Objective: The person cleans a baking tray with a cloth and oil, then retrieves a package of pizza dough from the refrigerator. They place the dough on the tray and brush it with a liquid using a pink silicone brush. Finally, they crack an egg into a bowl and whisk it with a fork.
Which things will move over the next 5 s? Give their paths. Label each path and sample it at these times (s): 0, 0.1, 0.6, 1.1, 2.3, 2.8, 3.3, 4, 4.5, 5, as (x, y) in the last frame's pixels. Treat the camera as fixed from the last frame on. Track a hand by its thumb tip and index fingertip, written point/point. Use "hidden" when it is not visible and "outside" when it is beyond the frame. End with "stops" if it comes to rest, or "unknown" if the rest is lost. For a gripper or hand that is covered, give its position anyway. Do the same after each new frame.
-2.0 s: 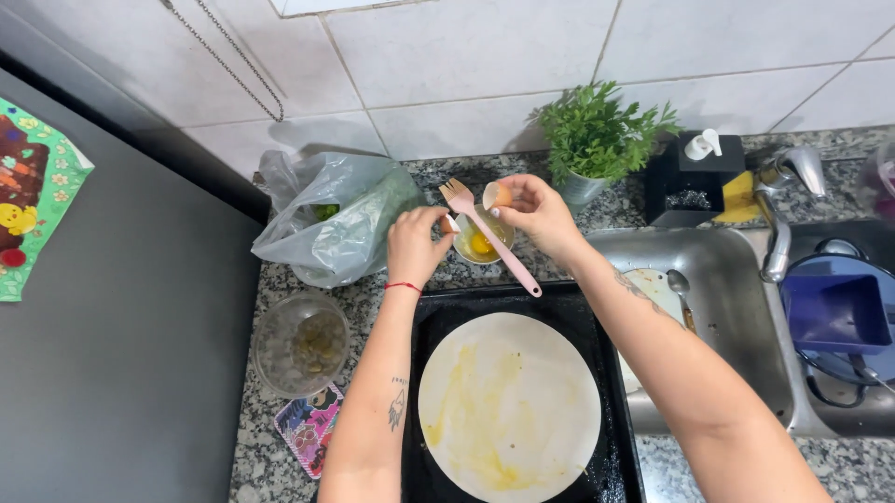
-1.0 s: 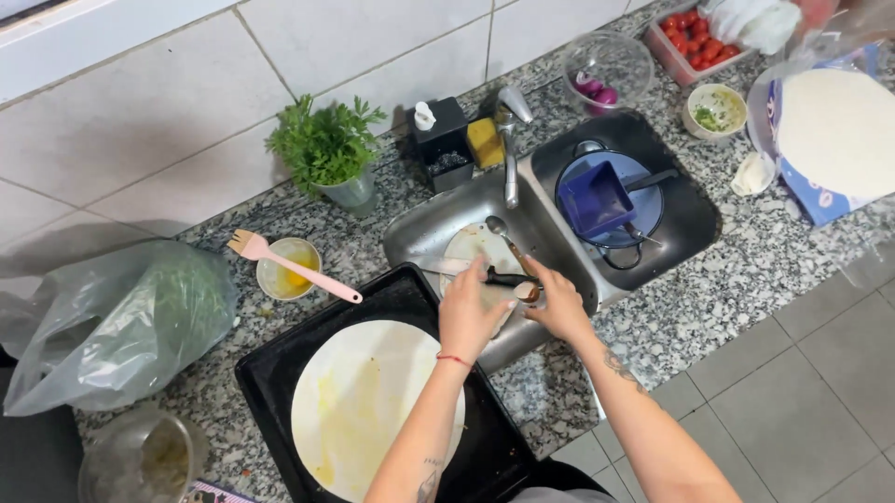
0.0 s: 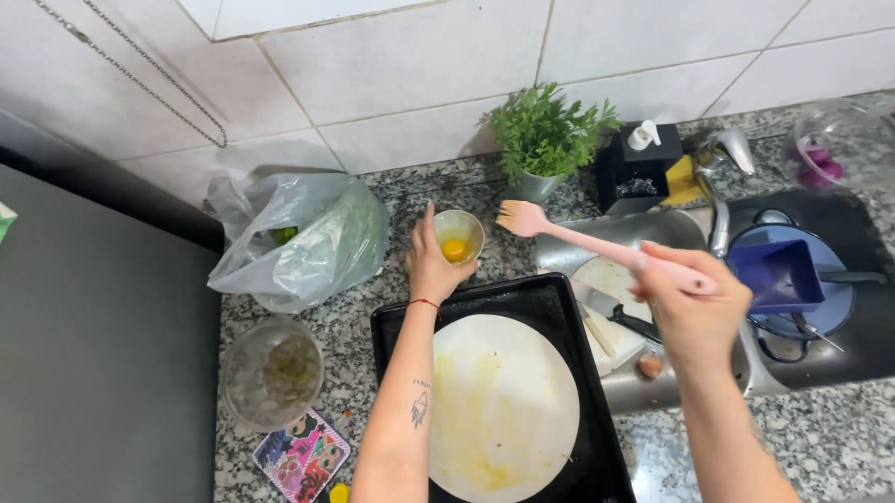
small egg bowl: (456, 238) (461, 234) (641, 319) (743, 338) (734, 349) (730, 340) (724, 342) stops
pink silicone brush: (604, 249) (687, 254) (678, 325) (814, 305) (794, 303) (787, 304) (784, 304) (790, 301) (795, 295) (795, 293)
left hand: (477, 262)/(430, 204) (488, 261)/(438, 201) (697, 369)/(629, 269) (825, 395)/(739, 304) (812, 406)/(737, 317) (805, 398)/(726, 310) (803, 395)/(720, 306) stops
right hand: (640, 258)/(650, 245) (739, 260)/(726, 253) (694, 332)/(688, 322) (840, 328)/(823, 331) (816, 332)/(799, 331) (806, 327)/(788, 336) (810, 321)/(793, 328) (813, 319)/(791, 325) (811, 323)/(796, 325) (805, 326)/(791, 325)

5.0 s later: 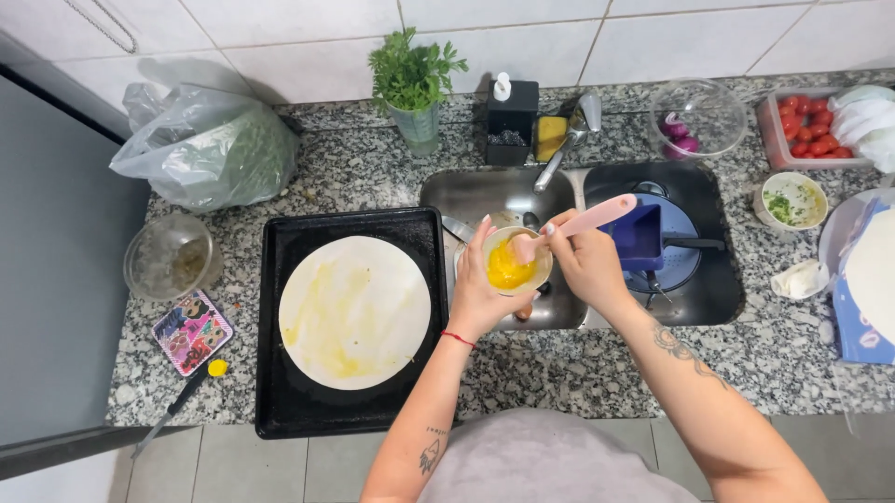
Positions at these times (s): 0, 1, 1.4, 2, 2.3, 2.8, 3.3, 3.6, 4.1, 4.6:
pink silicone brush: (571, 226) (549, 237) (563, 222) (553, 230) (567, 222) (574, 220) (572, 221) (561, 234) (557, 238) (597, 224)
right hand: (543, 240)/(541, 242) (530, 242)/(530, 244) (535, 236)/(531, 235) (541, 233)/(534, 234) (545, 227)/(539, 230) (547, 227)/(542, 237) (548, 231)/(542, 234) (542, 236)/(536, 241) (543, 239)/(538, 241) (569, 222)/(562, 226)

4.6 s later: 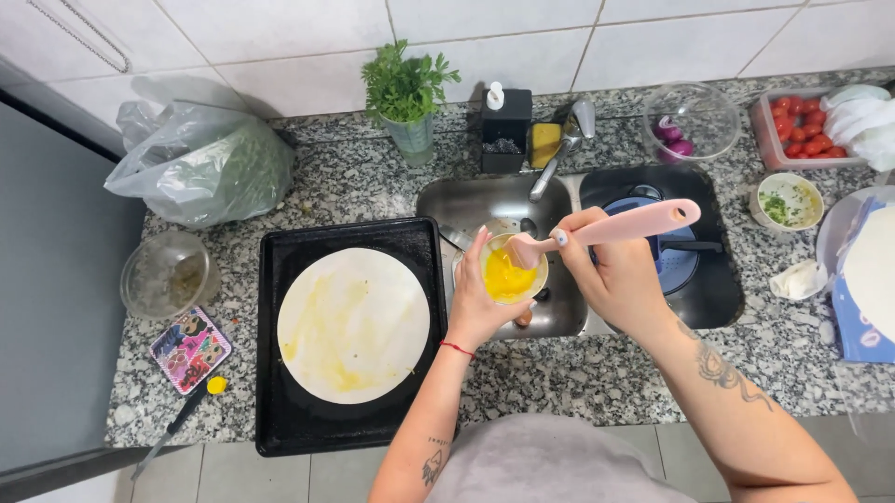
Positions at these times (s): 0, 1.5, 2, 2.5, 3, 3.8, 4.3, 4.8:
small egg bowl: (513, 267) (513, 266) (512, 271) (513, 269) (510, 268) (513, 269) (478, 291) (264, 347)
pink silicone brush: (593, 233) (536, 237) (535, 237) (534, 236) (527, 238) (557, 239) (566, 237) (416, 286)
left hand: (530, 301)/(484, 226) (538, 303)/(486, 226) (537, 304)/(487, 228) (536, 305)/(485, 228) (535, 305)/(484, 228) (533, 305)/(483, 229) (509, 325)/(439, 259) (302, 366)/(215, 329)
right hand: (564, 232)/(557, 236) (522, 249)/(519, 251) (519, 247)/(518, 248) (515, 245)/(523, 251) (507, 252)/(514, 257) (537, 246)/(535, 245) (564, 226)/(553, 236) (403, 289)/(400, 291)

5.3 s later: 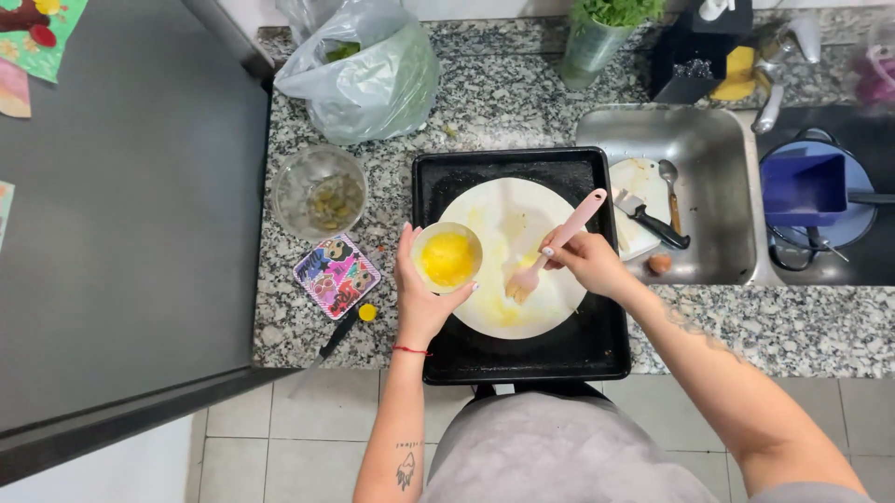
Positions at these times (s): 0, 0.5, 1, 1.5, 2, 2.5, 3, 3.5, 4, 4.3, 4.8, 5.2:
small egg bowl: (447, 257) (493, 250) (473, 247) (474, 242) (474, 243) (460, 241) (436, 245) (471, 247) (439, 254) (425, 251) (422, 253) (410, 257)
pink silicone brush: (558, 242) (533, 231) (614, 222) (582, 246) (601, 250) (562, 225) (532, 204) (499, 215) (557, 195) (571, 197) (526, 224) (559, 188)
left hand: (472, 288)/(403, 224) (512, 283)/(463, 215) (494, 275)/(442, 212) (493, 275)/(439, 208) (495, 277)/(440, 209) (482, 272)/(421, 207) (462, 273)/(392, 214) (493, 278)/(436, 215) (464, 284)/(398, 227) (454, 281)/(383, 227) (450, 280)/(375, 227) (438, 280)/(361, 228)
right hand: (548, 242)/(547, 243) (522, 231)/(521, 234) (604, 218)/(594, 223) (573, 247)/(570, 250) (594, 248)/(590, 249) (554, 229)/(550, 227) (524, 210)/(521, 209) (486, 220)/(487, 219) (551, 190)/(550, 193) (554, 196)/(554, 200) (511, 221)/(512, 222) (540, 185)/(538, 188)

